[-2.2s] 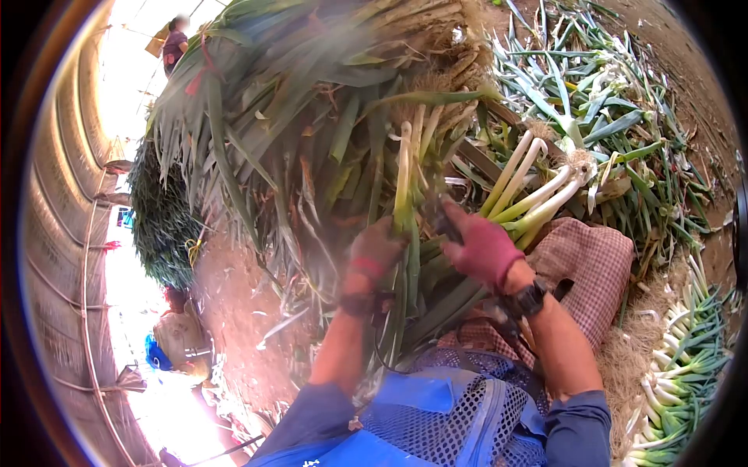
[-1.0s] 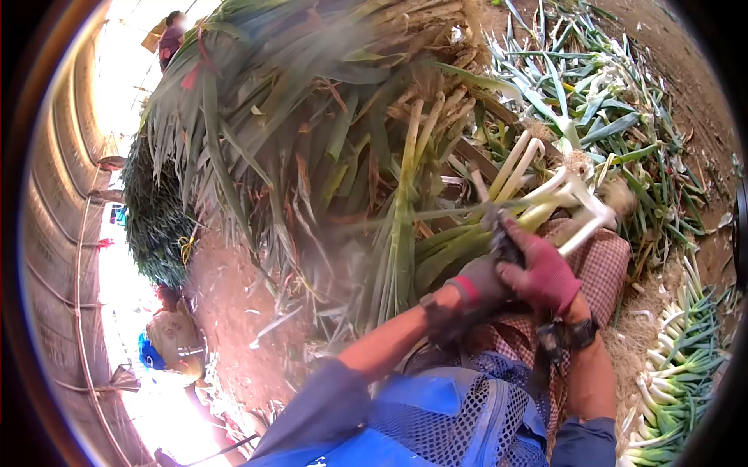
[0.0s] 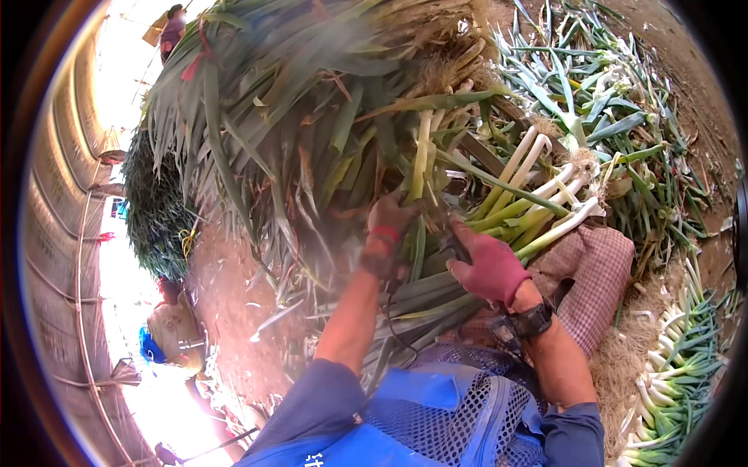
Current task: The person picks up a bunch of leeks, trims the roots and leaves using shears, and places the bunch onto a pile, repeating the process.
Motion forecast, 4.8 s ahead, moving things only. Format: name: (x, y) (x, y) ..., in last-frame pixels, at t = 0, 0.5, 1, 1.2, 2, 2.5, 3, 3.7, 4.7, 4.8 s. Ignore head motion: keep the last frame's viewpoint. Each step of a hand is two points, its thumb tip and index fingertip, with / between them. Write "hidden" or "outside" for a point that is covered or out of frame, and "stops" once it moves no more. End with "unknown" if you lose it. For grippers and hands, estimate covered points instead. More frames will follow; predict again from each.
dark hand tool with metal tip: (455, 239) (452, 177) (459, 203) (464, 226) (511, 184) (491, 216) (457, 233) (468, 186) (514, 202) (483, 214)
leek with a white stem: (420, 169) (423, 171) (429, 182) (448, 199) (487, 221) (511, 187) (511, 187) (511, 187) hidden hidden
leek with a yellow-green stem: hidden hidden hidden hidden (413, 172) (416, 165) (433, 178) (433, 175) (506, 200) (506, 200)
left hand: (417, 202)/(409, 192) (419, 205)/(411, 205) (428, 223)/(418, 227) (440, 244)/(432, 240) (483, 261)/(471, 251) (419, 185)/(412, 177) (422, 200)/(408, 191) (423, 208)/(409, 201) (371, 195)/(363, 181) (357, 172)/(348, 162)
right hand: (452, 262)/(456, 216) (454, 195)/(458, 155) (461, 227)/(466, 183) (473, 254)/(472, 205) (515, 201)/(519, 167) (486, 241)/(492, 197) (457, 259)/(463, 218) (471, 203)/(479, 168) (507, 221)/(524, 183) (477, 244)/(488, 195)

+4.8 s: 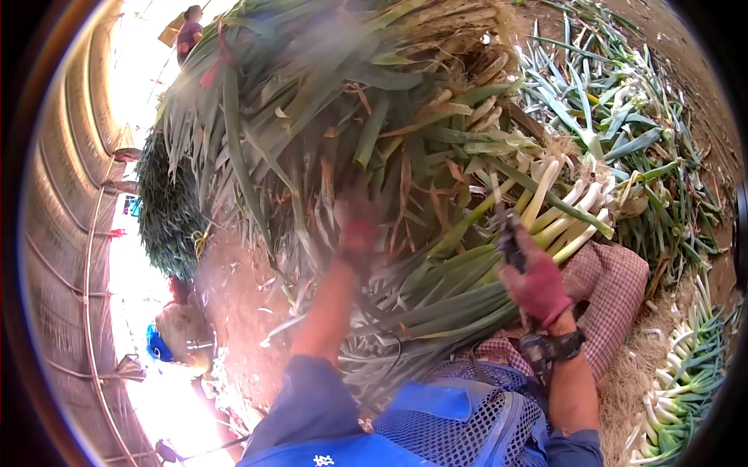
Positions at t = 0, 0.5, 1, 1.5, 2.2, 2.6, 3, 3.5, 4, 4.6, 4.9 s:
dark hand tool with metal tip: (507, 237) (465, 265) (461, 275) (446, 255) (453, 228) (451, 217) (452, 204) (453, 215) (506, 230) (499, 241) (515, 231)
leek with a curved stem: hidden (389, 178) (424, 195) (417, 187) (421, 186) (421, 183) (422, 181) (433, 201) (479, 217) (487, 222) (571, 223)
left hand: (380, 187)/(371, 177) (387, 190)/(369, 174) (409, 215)/(384, 191) (409, 219)/(389, 196) (407, 219)/(388, 206) (407, 217)/(389, 206) (407, 217)/(388, 206) (406, 238)/(390, 222) (436, 247)/(427, 235) (440, 250)/(432, 243) (507, 247)/(500, 241)
right hand: (500, 267)/(513, 218) (463, 296)/(469, 247) (463, 306)/(468, 255) (447, 277)/(452, 230) (454, 250)/(461, 207) (453, 237)/(460, 197) (452, 219)/(462, 186) (454, 239)/(463, 199) (500, 253)/(517, 213) (496, 269)/(507, 226) (515, 263)/(529, 213)

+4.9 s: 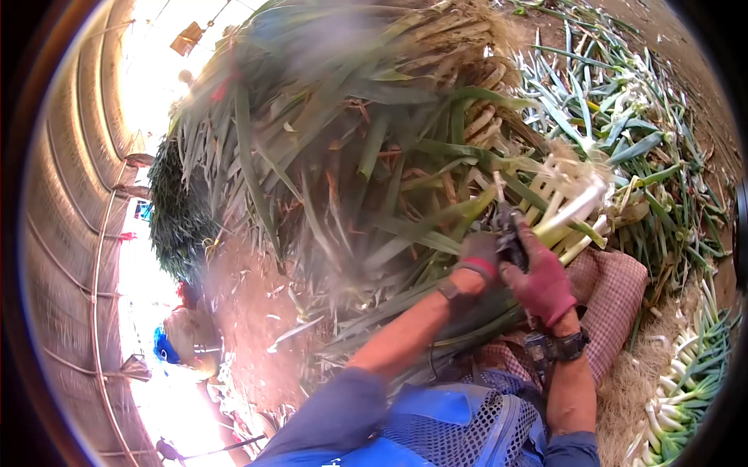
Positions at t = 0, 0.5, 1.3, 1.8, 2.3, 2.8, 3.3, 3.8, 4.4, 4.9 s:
dark hand tool with metal tip: (507, 237) (479, 266) (483, 274) (474, 273) (472, 267) (457, 239) (469, 192) (464, 186) (474, 198) (466, 185)
leek with a curved stem: (552, 225) (536, 231) stops
long thick leek: hidden hidden hidden (384, 140) (405, 170) (424, 198) (437, 205) (439, 203) (445, 210) (435, 217)
left hand: (504, 253)/(497, 248) (374, 153)/(354, 139) (411, 183)/(397, 192) (384, 160)/(365, 140) (411, 196)/(398, 189) (432, 231)/(418, 226) (441, 250)/(432, 237) (441, 257)/(432, 246) (447, 265)/(436, 258) (437, 266)/(436, 263)
right hand: (506, 268)/(521, 220) (481, 292)/(492, 241) (482, 304)/(492, 255) (477, 304)/(482, 253) (477, 293)/(485, 242) (458, 265)/(463, 214) (469, 206)/(473, 164) (466, 202)/(472, 163) (474, 218)/(482, 178) (462, 202)/(469, 163)

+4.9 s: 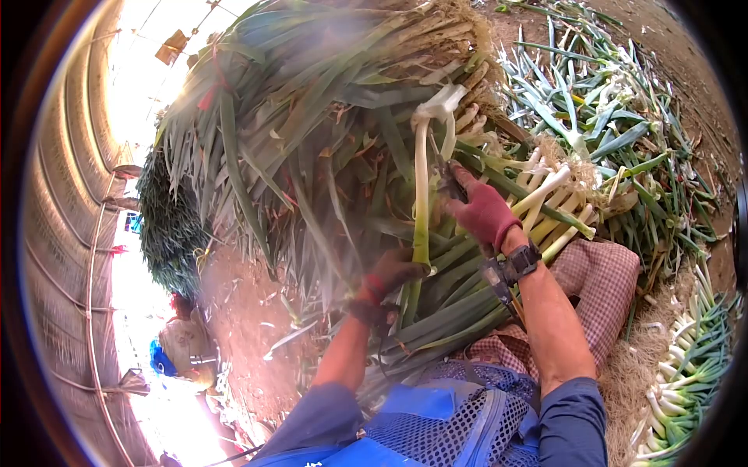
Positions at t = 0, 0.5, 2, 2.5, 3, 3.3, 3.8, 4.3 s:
dark hand tool with metal tip: (451, 183) (477, 220) (467, 256) (467, 247) (420, 230) (418, 205) (411, 216) (431, 153)
long thick leek: (421, 216) (516, 230) (495, 217) stops
leek with brownish skin: hidden hidden (389, 103) (390, 145) (389, 146) (389, 142) (392, 136) (399, 130)
leek with peeling tan skin: hidden hidden (366, 93) (358, 126) stops
left hand: (427, 265)/(426, 262) (464, 310)/(455, 291) (326, 205)/(309, 184) (385, 268)/(370, 243) (380, 183)/(377, 172) (383, 178)/(382, 164) (378, 173)/(377, 157) (389, 166)/(380, 155)
right hand: (448, 200)/(454, 161) (478, 244)/(481, 200) (469, 287)/(475, 237) (468, 280)/(473, 231) (426, 257)/(428, 211) (424, 227)/(427, 187) (421, 232)/(419, 192) (429, 174)/(437, 137)

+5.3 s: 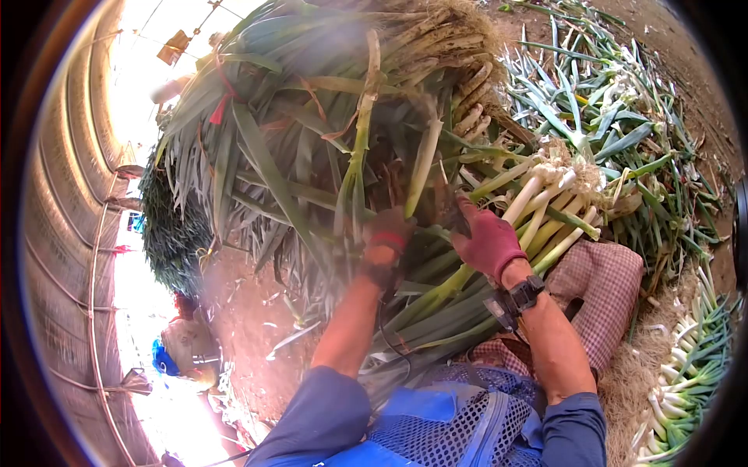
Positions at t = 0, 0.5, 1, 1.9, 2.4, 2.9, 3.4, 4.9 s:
dark hand tool with metal tip: (456, 215) (476, 225) (464, 248) (455, 239) (456, 251) (465, 195) (467, 261) (464, 285)
leek with brownish skin: (418, 181) (454, 231) (445, 197) stops
leek with peeling tan skin: (362, 128) (362, 128) (367, 123) (420, 190) (425, 195) (430, 194) (437, 200) (437, 204)
left hand: (414, 216)/(401, 215) (445, 267)/(428, 255) (367, 149)/(346, 145) (421, 219)/(407, 215) (425, 229)/(410, 221) (430, 235)/(423, 227) (439, 244)/(431, 241) (428, 240)/(413, 215)
right hand: (456, 234)/(462, 194) (478, 249)/(489, 208) (469, 284)/(474, 232) (460, 269)/(462, 217) (462, 277)/(465, 233) (465, 215)/(472, 179) (475, 286)/(475, 243) (468, 311)/(473, 263)

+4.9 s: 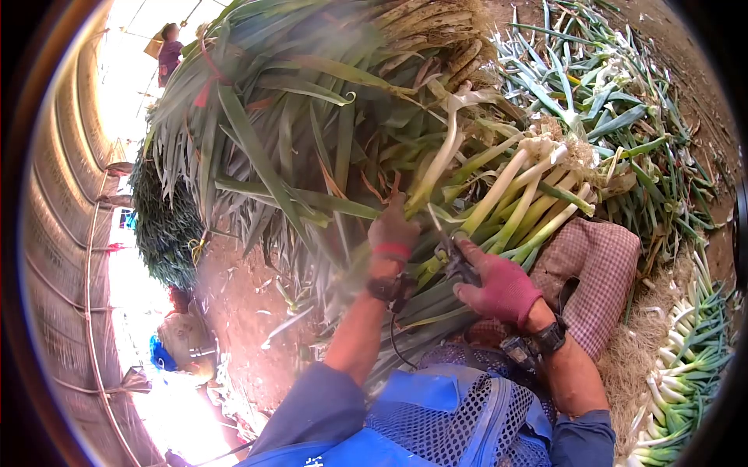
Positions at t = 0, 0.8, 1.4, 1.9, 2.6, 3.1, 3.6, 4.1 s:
dark hand tool with metal tip: (456, 260) (469, 192) (479, 218) (470, 178) (468, 230) (466, 251) (459, 269) (583, 250)
leek with brownish skin: (437, 169) (437, 167) (450, 152) (446, 162) (437, 168) (431, 179) (440, 184) (478, 213)
leek with peeling tan skin: (427, 179) (424, 172) (437, 158) (432, 168) (421, 170) (416, 177) (418, 176) (442, 204)
left hand: (418, 216)/(402, 192) (415, 217)/(407, 200) (433, 188)/(421, 180) (427, 199)/(418, 191) (411, 185)/(402, 175) (401, 214)/(397, 192) (411, 216)/(397, 178) (440, 249)/(430, 221)
right hand: (461, 287)/(465, 238) (473, 212)/(481, 172) (478, 240)/(489, 197) (468, 197)/(482, 163) (470, 255)/(474, 210) (473, 277)/(476, 226) (467, 292)/(471, 240) (577, 275)/(591, 219)

